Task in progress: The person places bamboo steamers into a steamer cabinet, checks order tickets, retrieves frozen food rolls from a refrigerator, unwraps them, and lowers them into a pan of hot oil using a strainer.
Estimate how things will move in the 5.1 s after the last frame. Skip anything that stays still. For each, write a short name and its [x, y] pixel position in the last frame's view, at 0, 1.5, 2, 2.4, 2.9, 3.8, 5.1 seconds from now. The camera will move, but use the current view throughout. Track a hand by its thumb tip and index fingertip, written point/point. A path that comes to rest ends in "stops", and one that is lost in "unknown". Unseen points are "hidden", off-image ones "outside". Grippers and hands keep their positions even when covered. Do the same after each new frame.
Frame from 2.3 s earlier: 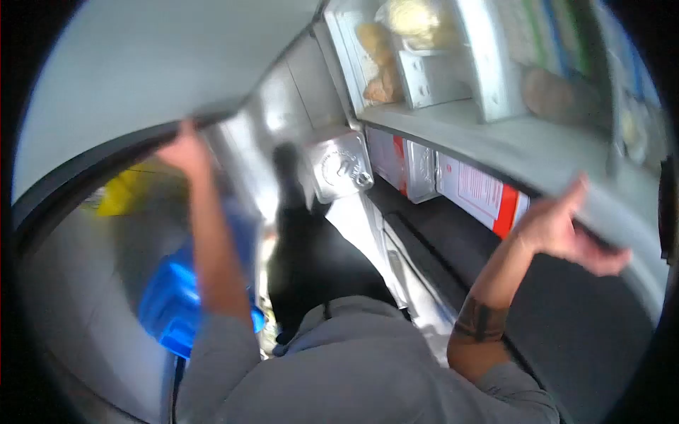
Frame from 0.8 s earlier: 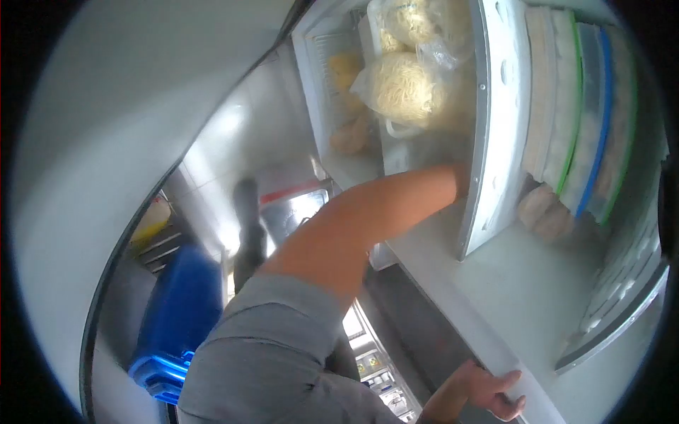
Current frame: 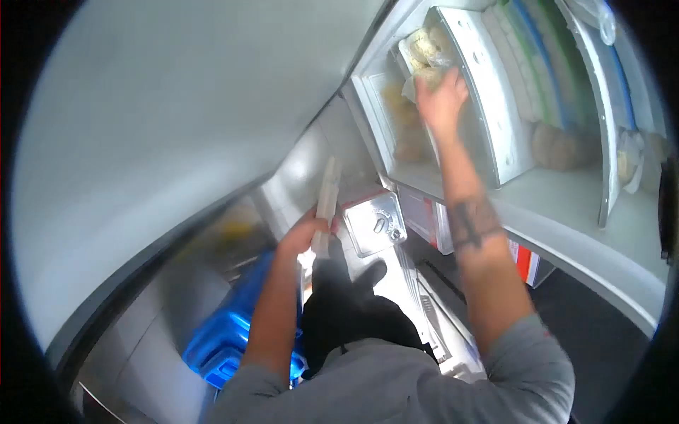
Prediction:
refrigerator door: [164, 117] [164, 117] [164, 117] [164, 117] [164, 117] outside hidden
white frozen spring rolls: [327, 201] [319, 247] [316, 244] [307, 242] [264, 228] hidden hidden
clear plastic wrapper: [327, 201] [319, 247] [316, 244] [307, 242] [264, 228] hidden hidden
small bag of noodles: [423, 46] [418, 46] [423, 45] [418, 46] [417, 50] [456, 285] outside
left hand: [327, 225]/[337, 208] [317, 266]/[324, 254] [319, 261]/[322, 250] [310, 258]/[309, 249] [271, 249]/[268, 237] [210, 215]/[200, 204] [437, 364]/[437, 353]
right hand: [424, 76]/[451, 70] [423, 49]/[426, 23] [425, 41]/[435, 33] [426, 44]/[441, 30] [425, 62]/[435, 43] [480, 306]/[485, 269] outside

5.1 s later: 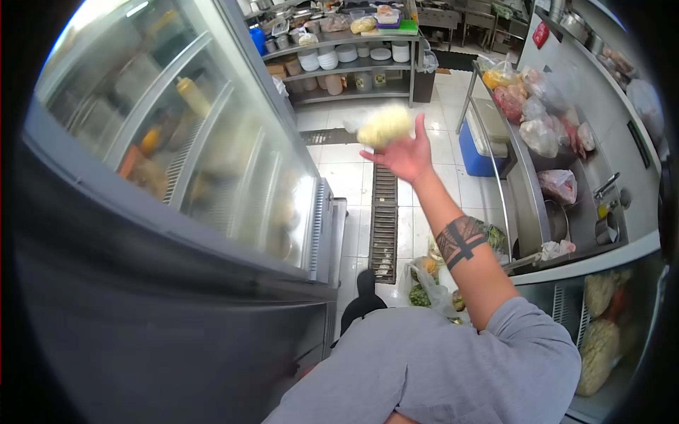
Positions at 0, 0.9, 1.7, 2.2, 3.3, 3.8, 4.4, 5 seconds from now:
white frozen spring rolls: hidden [327, 196] hidden hidden hidden [432, 71] [436, 39] [441, 8]
clear plastic wrapper: hidden [327, 196] hidden hidden hidden [432, 71] [436, 39] [441, 8]
small bag of noodles: [384, 126] [442, 164] [403, 72] [390, 61] hidden hidden hidden hidden
left hand: [323, 362]/[320, 360] [328, 203]/[327, 207] [373, 141]/[373, 146] [384, 110]/[383, 117] [440, 61]/[441, 65] [435, 68]/[434, 72] [442, 38]/[437, 43] [446, 9]/[439, 10]
right hand: [422, 112]/[384, 111] [448, 153]/[442, 158] [398, 64]/[397, 70] [385, 55]/[384, 63] [390, 64]/[385, 68] [421, 44]/[416, 49] [439, 26]/[440, 32] [440, 10]/[439, 13]

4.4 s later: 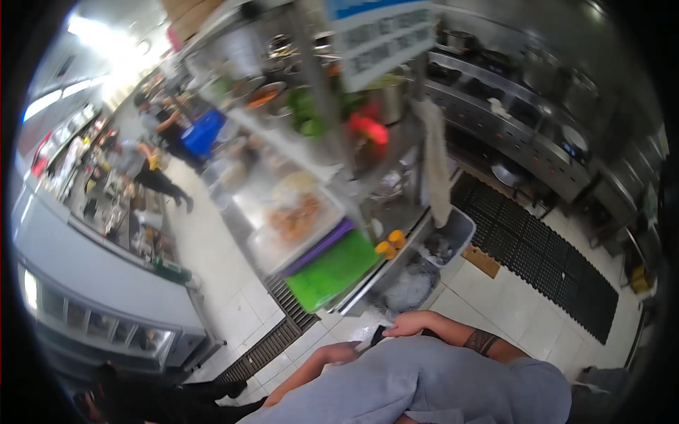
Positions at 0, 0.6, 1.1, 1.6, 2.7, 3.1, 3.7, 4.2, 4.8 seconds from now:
white frozen spring rolls: [363, 338] [513, 233] [521, 177] [537, 143] [517, 146] [513, 165] [512, 181] [504, 176] [486, 109]
clear plastic wrapper: [363, 338] [513, 233] [522, 174] [536, 141] [532, 107] [528, 109] [415, 275] hidden hidden
left hand: [359, 357]/[364, 343] [511, 257]/[501, 239] [525, 186]/[519, 178] [534, 135]/[530, 133] [529, 102]/[527, 103] [529, 109]/[526, 110] [421, 272]/[417, 273] [420, 284]/[417, 283] [495, 117]/[494, 122]
right hand: [384, 335]/[393, 333] [504, 242]/[496, 242] [520, 181]/[517, 184] [536, 137]/[529, 140] [519, 144]/[507, 148] [513, 162]/[502, 167] [512, 174]/[502, 177] [504, 168]/[494, 172] [487, 106]/[479, 109]

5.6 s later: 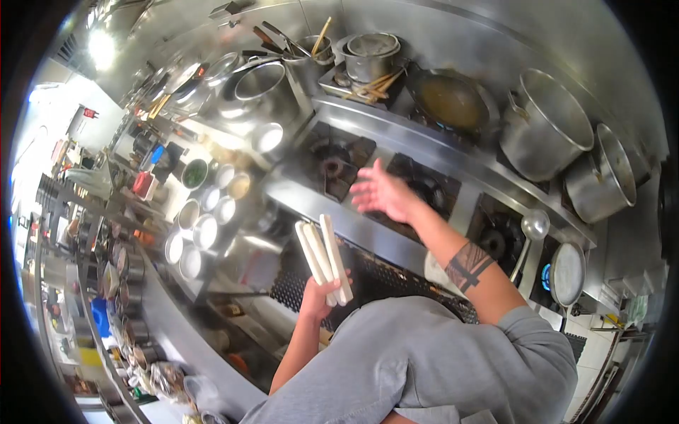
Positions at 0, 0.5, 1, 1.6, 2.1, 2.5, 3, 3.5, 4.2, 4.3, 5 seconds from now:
white frozen spring rolls: [324, 260] [272, 165] [329, 57] [405, 79] [408, 90] [408, 92] [411, 92] [413, 88] stops
metal mesh strainer: [372, 46] [342, 25] [345, 14] [405, 33] [417, 47] [401, 48] [402, 51] [401, 47] [406, 50] stops
left hand: [339, 280]/[340, 264] [277, 184]/[280, 177] [315, 77]/[314, 68] [397, 93]/[395, 67] [384, 71]/[380, 76] [379, 72]/[375, 71] [390, 92]/[378, 76] [385, 87]/[382, 91] [385, 92]/[385, 94] [384, 90]/[384, 94] [388, 83]/[388, 88]
right hand: [377, 157]/[359, 171] [361, 52]/[359, 55] [381, 95]/[381, 87] [436, 136]/[431, 129] [439, 157]/[435, 147] [431, 156]/[425, 146] [437, 153]/[433, 143] [434, 151]/[430, 141] [437, 151]/[432, 141] stops

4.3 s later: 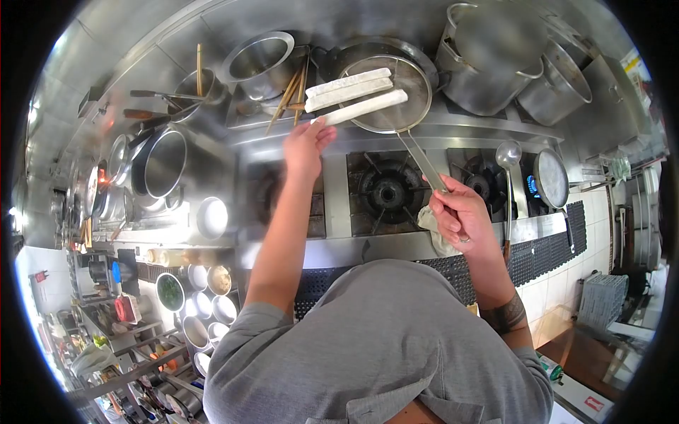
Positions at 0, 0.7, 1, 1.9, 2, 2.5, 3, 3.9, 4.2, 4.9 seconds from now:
white frozen spring rolls: [354, 95] [356, 92] [360, 99] [363, 110] [363, 111] [366, 111] [363, 112] [367, 112] [366, 115] [361, 115]
metal mesh strainer: [387, 94] [392, 93] [395, 96] [397, 107] [398, 106] [399, 108] [397, 108] [399, 107] [398, 109] [394, 107]
left hand: [322, 116]/[321, 118] [321, 104]/[321, 107] [328, 105]/[330, 111] [327, 130]/[327, 113] [330, 130]/[324, 110] [334, 128]/[330, 117] [331, 133]/[329, 124] [336, 135]/[334, 121] [326, 110]/[322, 102] [319, 115]/[320, 106]
right hand: [441, 188]/[430, 177] [445, 191]/[433, 178] [448, 200]/[435, 184] [454, 213]/[440, 197] [454, 214]/[440, 197] [454, 217]/[442, 198] [453, 216]/[440, 198] [453, 219]/[442, 199] stops

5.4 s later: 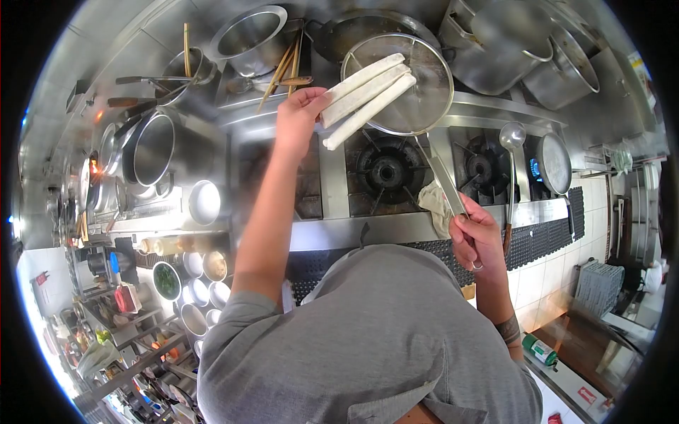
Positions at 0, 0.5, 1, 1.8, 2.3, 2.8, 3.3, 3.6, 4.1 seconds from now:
white frozen spring rolls: [365, 94] [367, 93] [368, 93] [358, 79] [359, 76] [351, 50] [338, 81] [342, 80] [353, 84]
metal mesh strainer: [398, 85] [402, 84] [401, 83] [398, 85] [393, 89] [388, 57] [372, 86] [366, 85] [367, 92]
left hand: [327, 92]/[327, 90] [325, 94]/[322, 79] [328, 84]/[329, 87] [334, 74]/[318, 71] [325, 71]/[313, 71] [302, 94]/[294, 93] [299, 77]/[299, 82] [297, 72]/[300, 78] [309, 71]/[305, 73]
right hand: [460, 213]/[446, 191] [460, 212]/[447, 191] [461, 209]/[447, 188] [454, 205]/[441, 183] [452, 191]/[437, 176] [441, 147]/[431, 136] [435, 196]/[420, 178] stops

